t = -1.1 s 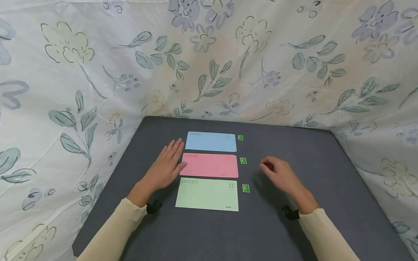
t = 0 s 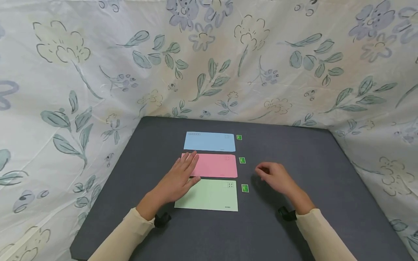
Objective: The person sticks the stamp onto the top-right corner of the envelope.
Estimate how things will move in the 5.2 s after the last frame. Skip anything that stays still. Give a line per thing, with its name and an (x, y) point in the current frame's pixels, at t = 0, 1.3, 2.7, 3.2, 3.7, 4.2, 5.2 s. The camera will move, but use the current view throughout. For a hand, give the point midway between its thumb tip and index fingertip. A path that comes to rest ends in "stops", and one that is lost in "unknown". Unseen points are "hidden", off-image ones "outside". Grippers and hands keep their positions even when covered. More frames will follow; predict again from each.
left hand: (200, 167) (216, 193) (217, 200) unknown
right hand: (257, 172) (253, 178) (250, 185) stops

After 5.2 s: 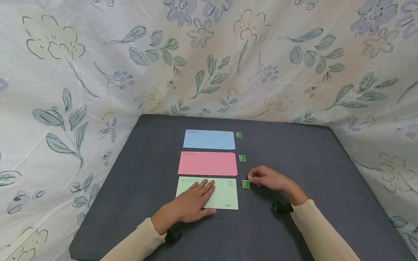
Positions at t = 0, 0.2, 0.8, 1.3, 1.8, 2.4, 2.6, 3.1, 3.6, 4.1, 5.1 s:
green postage stamp: (246, 184) (246, 183) (243, 182) (240, 183) (239, 182) (238, 183) (237, 182) (236, 182) (234, 182) (232, 182) (229, 182)
right hand: (251, 182) (251, 182) (249, 181) (246, 181) (245, 181) (244, 181) (243, 181) (242, 181) (240, 181) (238, 180) (234, 181)

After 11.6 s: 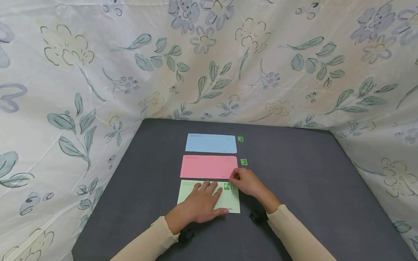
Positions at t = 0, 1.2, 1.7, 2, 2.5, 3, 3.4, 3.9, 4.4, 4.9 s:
left hand: (226, 201) (227, 185) (224, 177) unknown
right hand: (232, 182) (233, 181) (232, 181) (232, 181) (232, 181) (233, 180) (235, 179) (240, 176) (245, 172) (249, 169)

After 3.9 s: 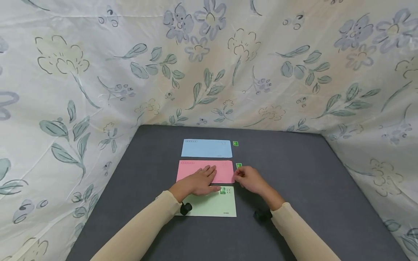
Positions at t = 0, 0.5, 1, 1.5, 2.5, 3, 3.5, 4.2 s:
right hand: (235, 179) (240, 175) (244, 172) (244, 167) (244, 163) stops

